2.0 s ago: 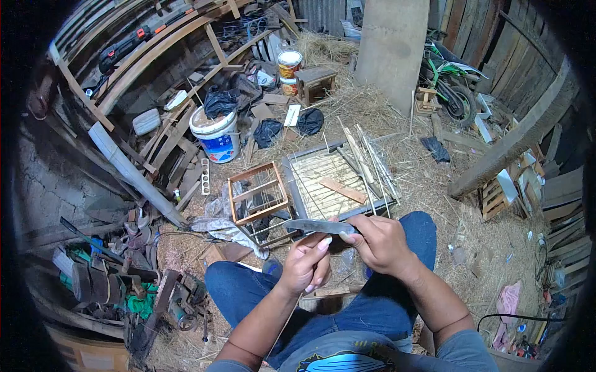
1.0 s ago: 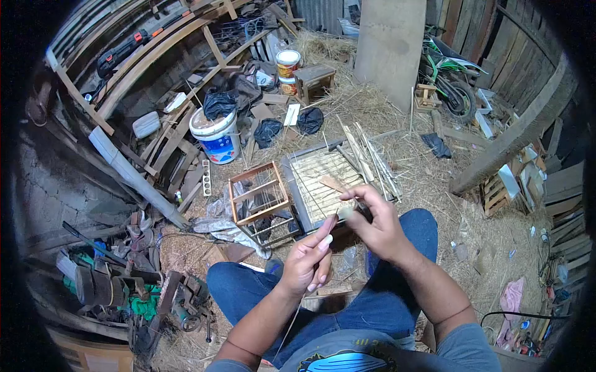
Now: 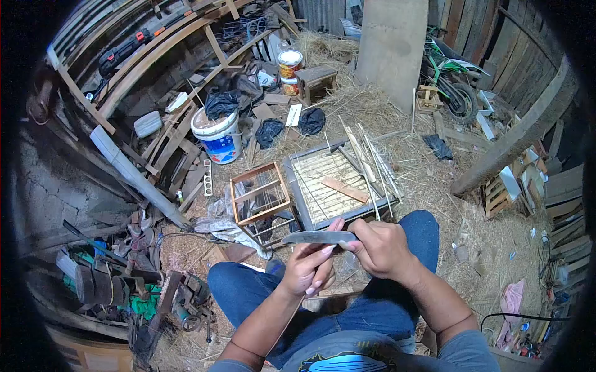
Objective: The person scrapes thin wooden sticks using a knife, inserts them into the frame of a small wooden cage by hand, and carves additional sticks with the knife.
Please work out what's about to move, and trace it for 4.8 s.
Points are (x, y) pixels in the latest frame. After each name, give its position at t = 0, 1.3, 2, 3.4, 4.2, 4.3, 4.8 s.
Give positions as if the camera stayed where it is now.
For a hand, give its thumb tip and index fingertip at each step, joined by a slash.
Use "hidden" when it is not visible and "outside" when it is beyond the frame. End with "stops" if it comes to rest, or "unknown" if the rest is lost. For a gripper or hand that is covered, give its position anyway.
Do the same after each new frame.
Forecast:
knife with dark handle: (333, 237) (335, 236) (332, 239) (349, 213) (354, 175) (352, 175) (351, 214)
thin wooden stick: (303, 298) (305, 297) (305, 298) (304, 296) (321, 259) (320, 259) (302, 290)
right hand: (345, 242)/(356, 235) (346, 242)/(359, 236) (348, 243)/(356, 239) (358, 226)/(369, 220) (341, 209)/(344, 209) (338, 208)/(342, 209) (337, 220)/(341, 213)

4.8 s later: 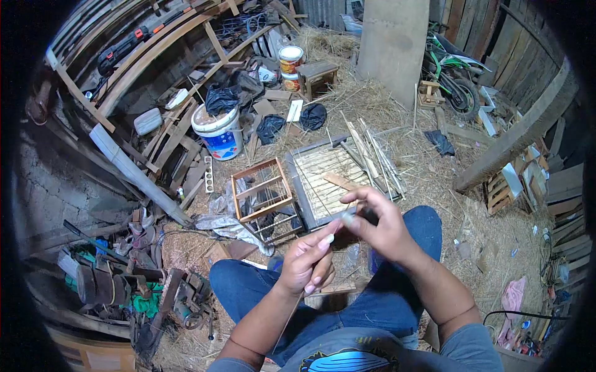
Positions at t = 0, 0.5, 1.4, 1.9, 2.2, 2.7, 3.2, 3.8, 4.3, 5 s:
knife with dark handle: (356, 210) (347, 219) (332, 234) (346, 220) (325, 241) (328, 241) (329, 240) (326, 241) (364, 172) (338, 220)
thin wooden stick: (305, 288) (306, 293) (304, 297) (304, 297) (306, 301) (304, 299) (304, 302) (303, 301) (309, 296) (303, 298)
right hand: (341, 216)/(345, 209) (360, 183)/(360, 186) (345, 240)/(358, 234) (358, 224)/(368, 222) (338, 246)/(351, 240) (343, 245)/(357, 240) (342, 244)/(357, 238) (341, 244)/(355, 239) (349, 198)/(349, 205) (350, 225)/(363, 226)

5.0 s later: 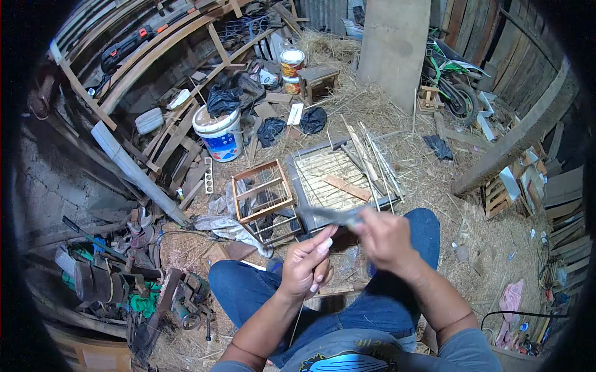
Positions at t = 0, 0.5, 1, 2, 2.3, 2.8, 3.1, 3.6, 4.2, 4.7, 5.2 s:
knife with dark handle: (341, 218) (354, 170) (322, 188) (328, 197) stops
thin wooden stick: (305, 296) (292, 280) (280, 254) (300, 217) (298, 214) (331, 177) (343, 184) (334, 227) (322, 287) (310, 304) (280, 277)
small wooden cage frame: (264, 200) (264, 200) (264, 200) (264, 200) (264, 200) (263, 197) (246, 193) (206, 207) (198, 241) (208, 253) (208, 258)
left hand: (323, 246)/(334, 225) (297, 232)/(305, 218) (279, 214)/(290, 214) (306, 208)/(312, 215) (294, 197)/(301, 201) (266, 207)/(259, 210) (235, 175)/(226, 180) (143, 164)/(141, 178) (101, 170)/(104, 194) (150, 192)/(142, 216) (154, 199)/(149, 218)
right hand: (352, 224)/(364, 225) (355, 186)/(360, 183) (330, 195)/(333, 193) (307, 171)/(305, 177) (310, 169)/(308, 175) (325, 150)/(326, 157) (337, 156)/(335, 160) (321, 200)/(324, 198) (295, 261)/(294, 254) (267, 276)/(269, 271) (234, 249)/(239, 250)

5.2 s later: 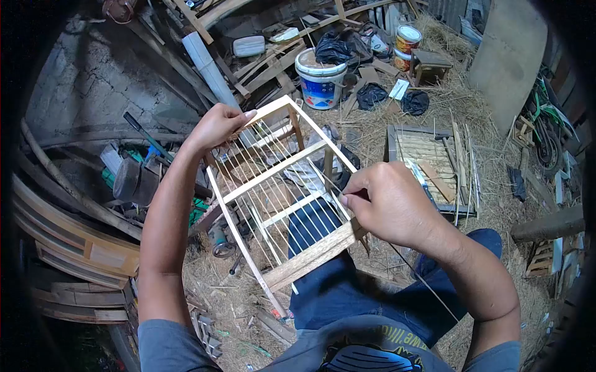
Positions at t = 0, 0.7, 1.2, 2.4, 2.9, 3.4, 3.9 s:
thin wooden stick: (391, 246) (383, 241) (384, 242) (378, 238) (378, 237) (377, 239) (366, 225)
small wooden cage frame: (282, 195) (280, 193) (283, 193) (275, 185) stops
left hand: (255, 113)/(238, 132) (256, 113)/(241, 133) (256, 112)/(244, 131) (285, 172)/(286, 159) (282, 174)/(285, 160) (290, 175)/(291, 160) (290, 174)/(289, 159)
right hand: (354, 197)/(355, 201) (346, 194)/(346, 195) (346, 195)/(346, 195) (333, 183)/(338, 187) (329, 183)/(336, 187) stops

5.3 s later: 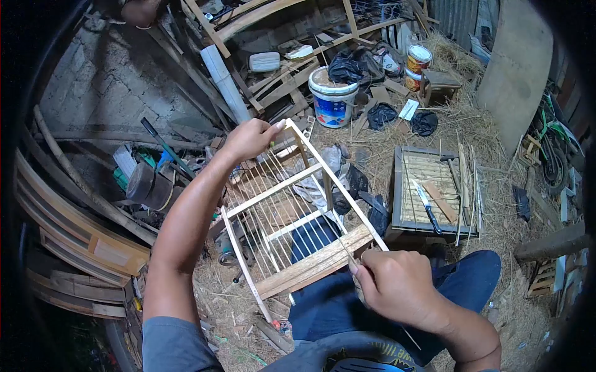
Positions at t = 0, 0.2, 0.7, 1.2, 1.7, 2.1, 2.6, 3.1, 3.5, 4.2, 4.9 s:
knife with dark handle: (426, 206) (426, 206) (426, 206) (426, 206) (426, 206) (426, 206) (426, 206) (426, 206) (426, 206) (429, 209) (455, 188)
thin wooden stick: (350, 256) (350, 259) (345, 258) (345, 265) (415, 253) (448, 254) (447, 249) (430, 227) (422, 221) (421, 190) (437, 189)
small wooden cage frame: (293, 212) (295, 212) (294, 211) (295, 209) (282, 179) (293, 107) (343, 155) (350, 182) stops
left hand: (284, 124)/(266, 141) (284, 124)/(267, 142) (286, 123)/(270, 139) (289, 122)/(274, 138) (254, 77)/(251, 94) (298, 52)/(292, 53) (367, 174)/(354, 171) (368, 205)/(362, 202) (405, 169)/(413, 167) (419, 182)/(421, 173) (433, 194)/(437, 177)
right hand: (359, 270)/(373, 274) (357, 273)/(372, 280) (352, 273)/(368, 287) (351, 285)/(359, 301) (425, 296)/(424, 310) (451, 280)/(445, 296) (447, 268)/(445, 284) (433, 249)/(429, 264) (423, 244)/(418, 256) (429, 211)/(441, 211) (459, 203)/(456, 197)

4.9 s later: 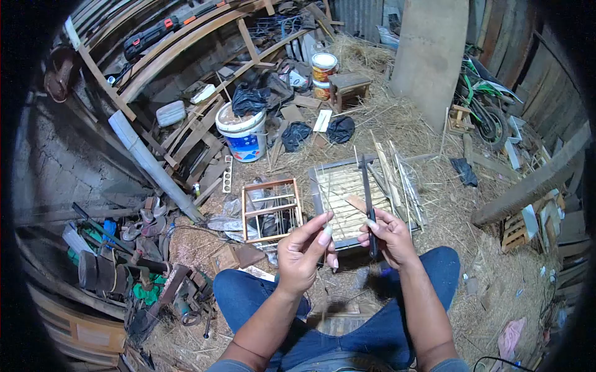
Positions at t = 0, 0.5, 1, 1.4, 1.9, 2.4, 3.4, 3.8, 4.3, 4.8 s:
knife with dark handle: (369, 203) (436, 188) (419, 243) (414, 258) (415, 258) (413, 258) (406, 253) (409, 244) (413, 243) (406, 250)
thin wooden stick: (329, 228) (379, 274) (374, 285) (376, 300) (372, 308) (369, 305) (360, 308) (354, 306) stops
left hand: (325, 236)/(327, 214) (387, 264)/(396, 245) (396, 256)/(405, 235) (402, 263)/(417, 238) (407, 267)/(421, 242) (403, 264)/(418, 240) (392, 259)/(410, 239) (388, 251)/(404, 236) (392, 258)/(408, 241) (395, 260)/(407, 241)
right hand: (373, 221)/(370, 214) (413, 219)/(409, 216) (436, 254)/(442, 225) (426, 271)/(434, 257) (428, 270)/(437, 258) (429, 266)/(436, 256) (418, 261)/(424, 253) (422, 252)/(427, 244) (424, 256)/(429, 251) (421, 258)/(425, 251)

